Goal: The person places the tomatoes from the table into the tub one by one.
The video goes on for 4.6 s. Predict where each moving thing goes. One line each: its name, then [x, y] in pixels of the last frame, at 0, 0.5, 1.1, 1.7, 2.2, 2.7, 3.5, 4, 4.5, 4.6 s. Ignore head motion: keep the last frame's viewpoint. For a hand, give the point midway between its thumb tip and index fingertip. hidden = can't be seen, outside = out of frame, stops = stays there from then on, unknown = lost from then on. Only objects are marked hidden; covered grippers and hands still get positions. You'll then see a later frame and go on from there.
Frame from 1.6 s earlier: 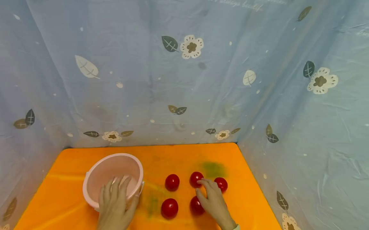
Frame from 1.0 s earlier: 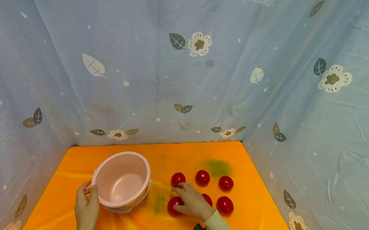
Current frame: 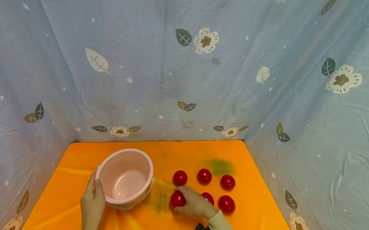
red tomato: [178, 200] [193, 167] [182, 141] [149, 142] [119, 162] [118, 182] hidden hidden [123, 189] [123, 189]
right hand: [175, 201] [190, 167] [179, 141] [145, 143] [114, 165] [115, 189] unknown

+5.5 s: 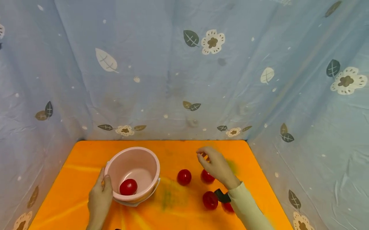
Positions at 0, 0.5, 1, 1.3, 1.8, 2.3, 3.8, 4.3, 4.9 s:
red tomato: [210, 200] [210, 200] [210, 200] [210, 200] [210, 200] [210, 192] [163, 134] [134, 145] [131, 172]
right hand: [196, 156] [209, 187] [206, 194] [205, 199] [205, 200] [206, 191] [159, 134] [131, 148] [130, 178]

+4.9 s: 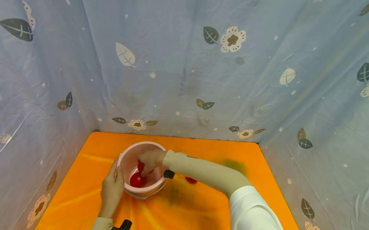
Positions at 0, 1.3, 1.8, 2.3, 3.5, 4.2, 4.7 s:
red tomato: [142, 167] hidden hidden [153, 175] stops

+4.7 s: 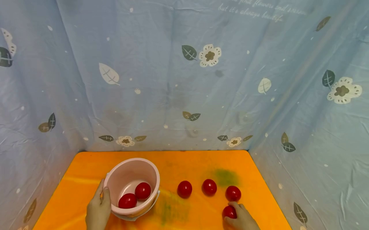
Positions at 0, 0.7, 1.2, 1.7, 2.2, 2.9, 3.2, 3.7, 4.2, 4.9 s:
red tomato: [229, 213] [207, 174] [175, 143] [145, 145] [126, 171] [129, 187] stops
right hand: [226, 214] [204, 173] [171, 143] [139, 148] [123, 176] [124, 194] [126, 193] [128, 195] stops

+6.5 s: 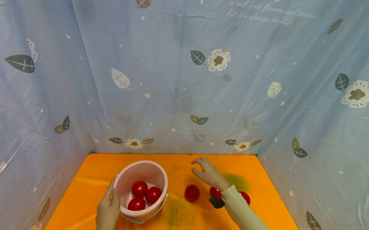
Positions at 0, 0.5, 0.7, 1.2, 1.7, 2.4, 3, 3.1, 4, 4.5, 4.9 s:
red tomato: [192, 193] [192, 193] [191, 193] [191, 193] [192, 191] [192, 161] [180, 144] [177, 142] [134, 156] [135, 180] [135, 187]
right hand: [191, 168] [189, 186] [189, 191] [188, 193] [189, 191] [190, 160] [178, 142] [175, 140] [131, 158] [132, 185] [132, 191]

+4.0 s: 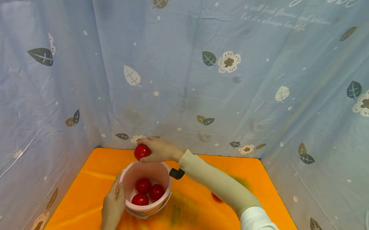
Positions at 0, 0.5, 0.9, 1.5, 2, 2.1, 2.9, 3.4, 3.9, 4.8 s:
red tomato: [142, 152] [141, 176] [141, 183] [140, 185] [142, 185] [142, 185] [143, 185] stops
right hand: [138, 155] [138, 181] [138, 187] [135, 190] [145, 188] [146, 188] [148, 189] [142, 164] [184, 144] [217, 191]

